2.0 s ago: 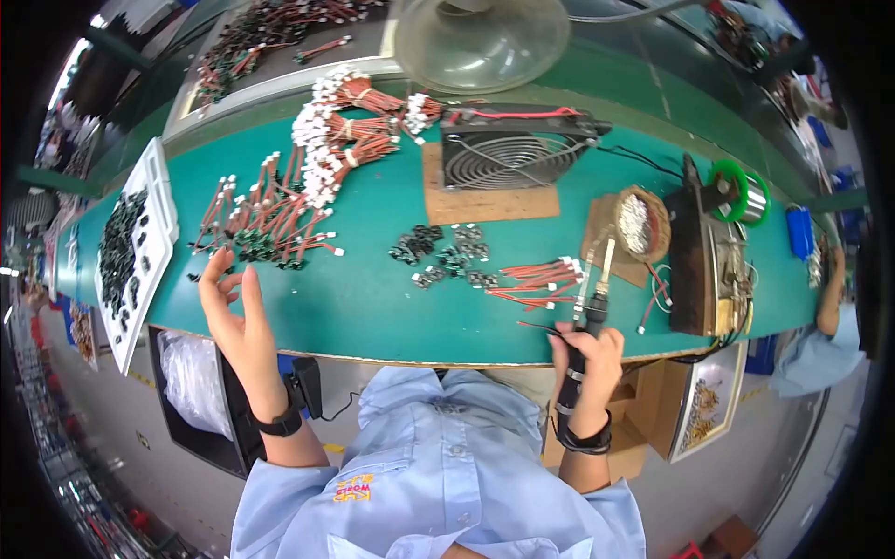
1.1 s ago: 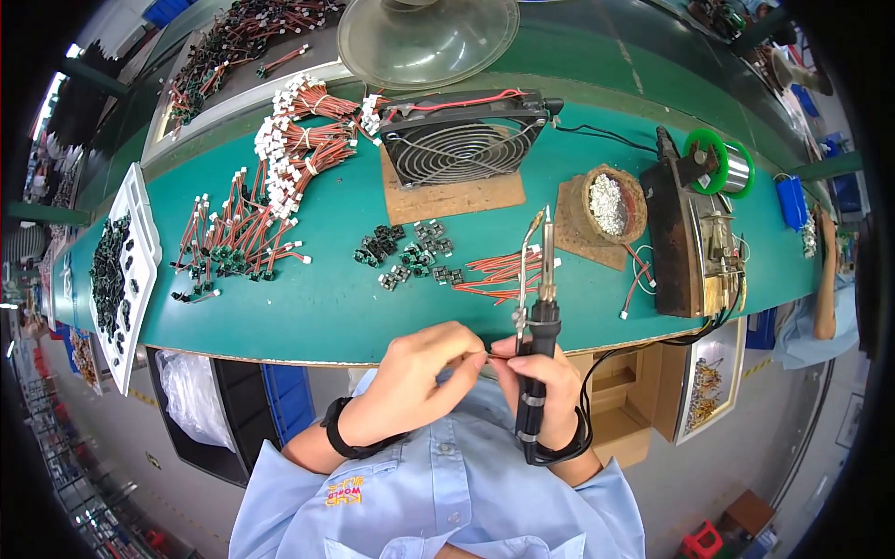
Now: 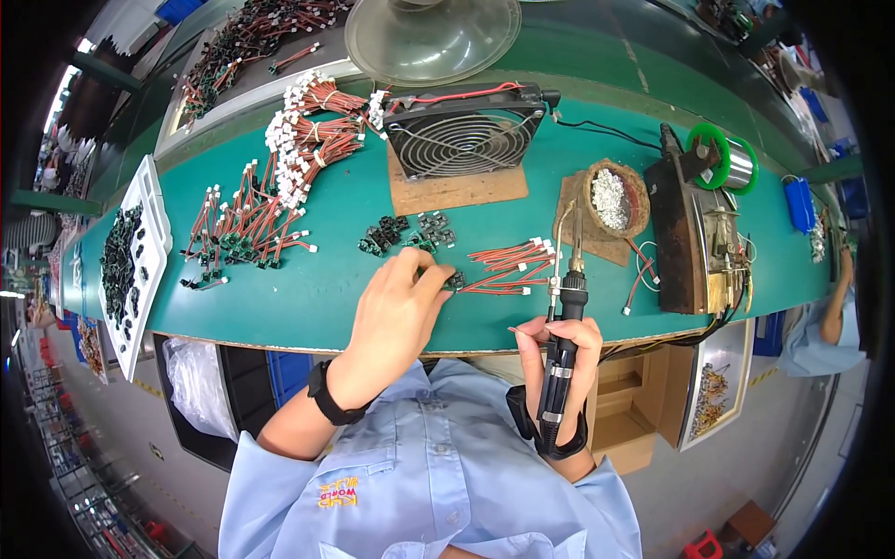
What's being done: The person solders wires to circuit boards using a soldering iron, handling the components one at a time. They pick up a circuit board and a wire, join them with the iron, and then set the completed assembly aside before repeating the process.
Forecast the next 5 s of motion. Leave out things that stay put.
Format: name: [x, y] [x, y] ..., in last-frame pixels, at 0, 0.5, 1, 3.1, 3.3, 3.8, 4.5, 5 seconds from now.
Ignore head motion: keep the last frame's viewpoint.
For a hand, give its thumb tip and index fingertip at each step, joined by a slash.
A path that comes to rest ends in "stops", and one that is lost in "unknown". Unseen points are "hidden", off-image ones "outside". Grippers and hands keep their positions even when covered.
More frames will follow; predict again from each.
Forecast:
black soldering iron with solder feed tube: [572, 300] [569, 308] [560, 300] [513, 290] [513, 289] [543, 285] [568, 284] [521, 393]
small green circuit board: [450, 284] [421, 305] [419, 314] [448, 356] [449, 358] [454, 360] [448, 346] [426, 305]
red and black wire with white plug: [522, 331] [522, 338] [513, 345] [485, 363] [486, 364] [496, 355] [494, 343] [464, 280]
left hand: [435, 291]/[440, 273] [406, 324]/[418, 303] [415, 325]/[407, 307] [434, 355]/[452, 334] [436, 357]/[454, 334] [446, 364]/[448, 339] [439, 335]/[442, 324] [424, 309]/[408, 295]
right hand: [521, 335]/[551, 326] [522, 342]/[551, 334] [505, 348]/[546, 323] [456, 369]/[498, 328] [460, 366]/[504, 325] [473, 364]/[522, 321] [499, 356]/[550, 316] [501, 440]/[529, 404]

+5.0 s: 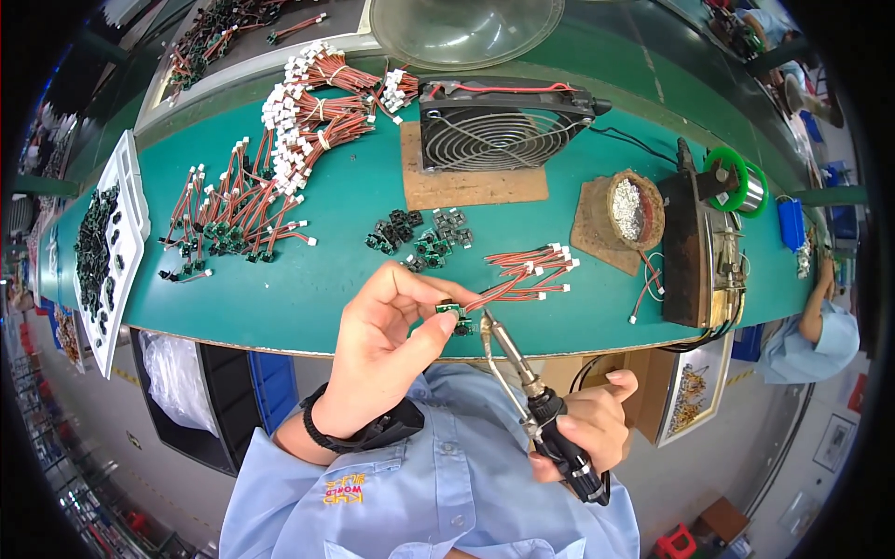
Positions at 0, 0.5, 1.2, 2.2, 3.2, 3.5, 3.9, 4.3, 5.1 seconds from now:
black soldering iron with solder feed tube: [543, 405] [532, 404] [533, 403] [596, 390] [501, 284] [544, 286] [545, 309] [516, 324] [574, 303]
small green circuit board: [454, 316] [453, 314] [454, 316] [452, 322] [373, 301] [371, 305] [472, 345] [469, 341] [463, 333]
red and black wire with white plug: [496, 291] [495, 289] [498, 288] [496, 295] [407, 257] [399, 269] hidden hidden [508, 324]
red and black wire with white plug: hidden hidden hidden hidden hidden hidden [499, 342] [509, 348] [532, 362]
left hand: [452, 320]/[435, 305] [450, 320]/[433, 306] [452, 322]/[436, 308] [444, 322]/[428, 313] [366, 304]/[353, 296] [369, 313]/[354, 300] [467, 351]/[473, 341] [464, 361]/[473, 360] [458, 336]/[457, 293]
right hand: [520, 450]/[553, 417] [518, 446]/[539, 418] [516, 445]/[541, 416] [543, 437]/[581, 402] [500, 323]/[490, 309] [510, 320]/[509, 311] [501, 348]/[529, 333] [487, 351]/[511, 342] [504, 357]/[561, 336]

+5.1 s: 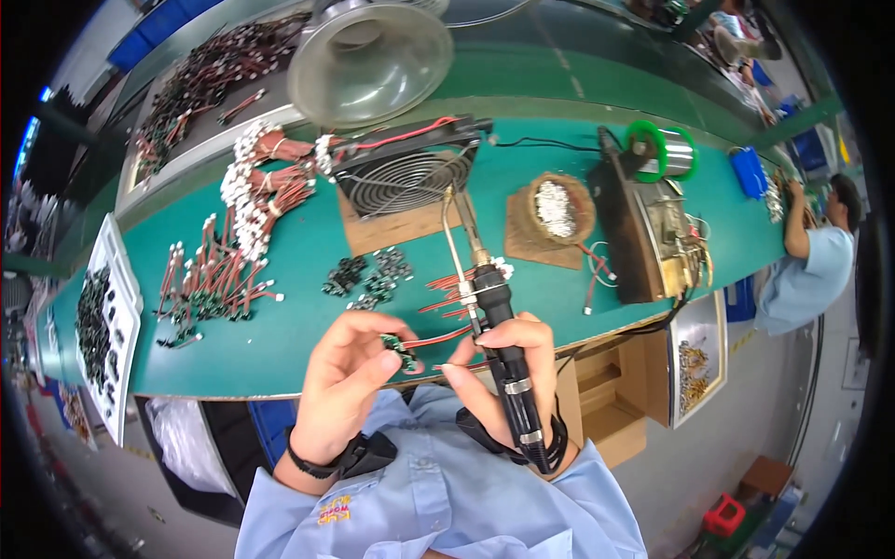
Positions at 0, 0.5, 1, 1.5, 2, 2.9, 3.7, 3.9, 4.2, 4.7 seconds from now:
black soldering iron with solder feed tube: [496, 307] [463, 313] [455, 315] [456, 314] [454, 313] [456, 307] [569, 327] [530, 372] [493, 399] [489, 400]
small green circuit board: [400, 352] [400, 364] [400, 365] [401, 367] [401, 367] [401, 364] [380, 310] [384, 303] [389, 312] [388, 316]
red and black wire with white plug: [439, 338] [423, 355] [419, 359] [419, 359] [418, 361] [426, 358] [401, 287] stops
red and black wire with white plug: [468, 368] [438, 382] [434, 387] [436, 385] [438, 384] [440, 378] [432, 302] [427, 290] [434, 301] [432, 301]
left hand: [394, 355]/[390, 320] [379, 358]/[401, 334] [379, 360]/[406, 336] [380, 362]/[405, 337] [381, 364]/[400, 338] [393, 366]/[401, 344] [376, 311]/[374, 312] [382, 307]/[378, 309] [384, 315]/[378, 318] [385, 321]/[377, 321]
right hand: [447, 369]/[484, 339] [423, 387]/[452, 354] [416, 388]/[436, 361] [417, 387]/[437, 359] [421, 388]/[440, 357] [425, 386]/[450, 339] [526, 373]/[573, 331] [508, 416]/[549, 367] [485, 436]/[501, 399] [482, 437]/[496, 400]

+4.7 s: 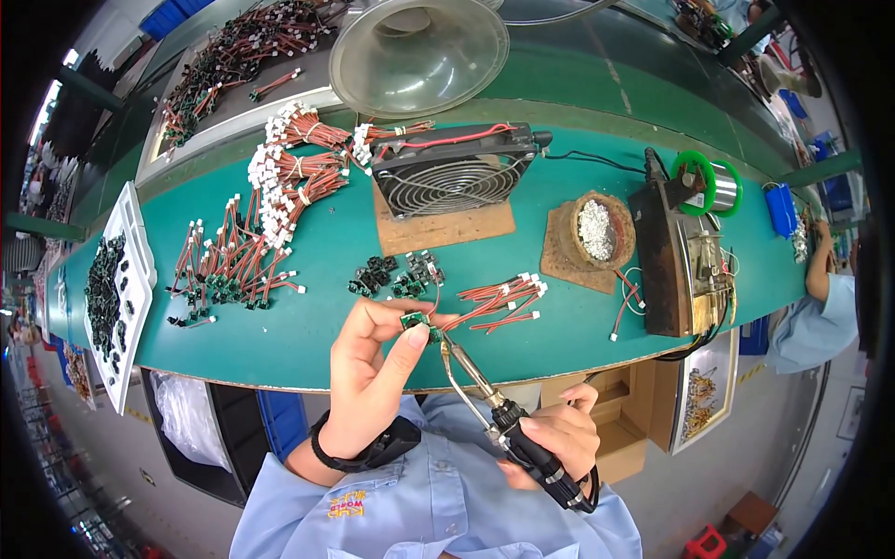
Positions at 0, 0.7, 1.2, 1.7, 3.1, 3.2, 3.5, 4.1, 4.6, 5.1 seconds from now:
black soldering iron with solder feed tube: [510, 419] [516, 420] [515, 423] [538, 429] [514, 307] [512, 306] [570, 309] [549, 325] [513, 334] [505, 334]
small green circuit board: hidden hidden hidden hidden [385, 310] [382, 311] [388, 318] [453, 373] [446, 394] [446, 396]
red and black wire with white plug: hidden hidden hidden hidden [484, 326] [483, 325] [518, 332] [513, 377] [484, 400] [482, 403]
left hand: [417, 331]/[409, 330] [423, 341]/[413, 334] [422, 343]/[409, 340] [412, 338]/[406, 340] [363, 325]/[356, 311] [372, 324]/[364, 309] [393, 326]/[379, 307] [442, 376]/[452, 358] [428, 386]/[451, 372] [430, 388]/[451, 373]
right hand: [496, 454]/[519, 422] [501, 459]/[527, 420] [497, 466]/[527, 424] [516, 473]/[552, 425] [499, 340]/[498, 320] [500, 340]/[499, 319] [512, 336]/[541, 332] [492, 378]/[538, 348] [460, 401]/[500, 376] [455, 404]/[494, 376]

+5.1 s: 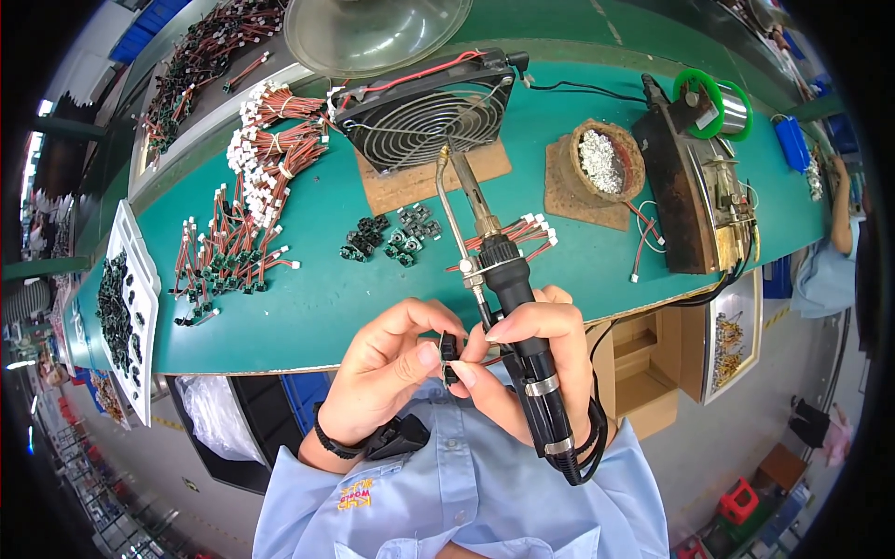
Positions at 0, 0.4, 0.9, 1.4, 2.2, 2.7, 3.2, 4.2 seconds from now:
black soldering iron with solder feed tube: [508, 281] [507, 278] [502, 280] [520, 273] [514, 385] [513, 386] [518, 385] [515, 393]
small green circuit board: [449, 358] [451, 358] [452, 362] [446, 361] [406, 303] [407, 306] [412, 308] hidden
red and black wire with white plug: [489, 362] [491, 361] [491, 361] [490, 350] [441, 265] [443, 270] [450, 271] hidden
left hand: [429, 350]/[453, 332] [431, 352]/[454, 336] [431, 355]/[452, 335] [428, 360]/[426, 343] [399, 302]/[383, 301] [401, 302]/[387, 305] [405, 306]/[393, 307] unknown
right hand: [462, 366]/[498, 330] [462, 365]/[499, 327] [463, 372]/[489, 327] [465, 361]/[502, 319] [503, 430]/[516, 398] [504, 431]/[516, 398] [507, 429]/[520, 396] [506, 436]/[520, 405]

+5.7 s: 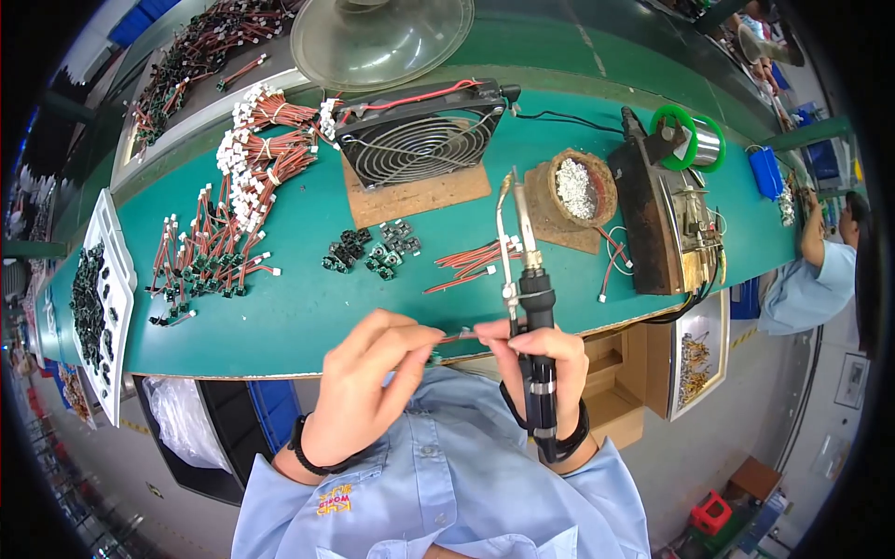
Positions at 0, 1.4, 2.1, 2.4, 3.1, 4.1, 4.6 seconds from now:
black soldering iron with solder feed tube: [537, 305] [491, 299] [480, 302] [481, 303] [478, 302] [521, 308] [530, 287]
red and black wire with white plug: hidden [452, 345] [446, 349] [446, 349] [445, 351] [427, 327] [459, 314]
red and black wire with white plug: [461, 335] [464, 377] [462, 382] [466, 381] [469, 380] [458, 360] [461, 359]
left hand: [419, 349]/[418, 331] [402, 345]/[430, 325] [401, 343]/[434, 331] [401, 346]/[433, 332] [402, 350]/[428, 331] [426, 372]/[441, 358] [422, 353]/[420, 315]
right hand: [488, 342]/[524, 335] [441, 378]/[482, 354] [436, 381]/[468, 360] [437, 380]/[468, 357] [439, 386]/[466, 357] [463, 370]/[490, 352] [469, 365]/[526, 330]

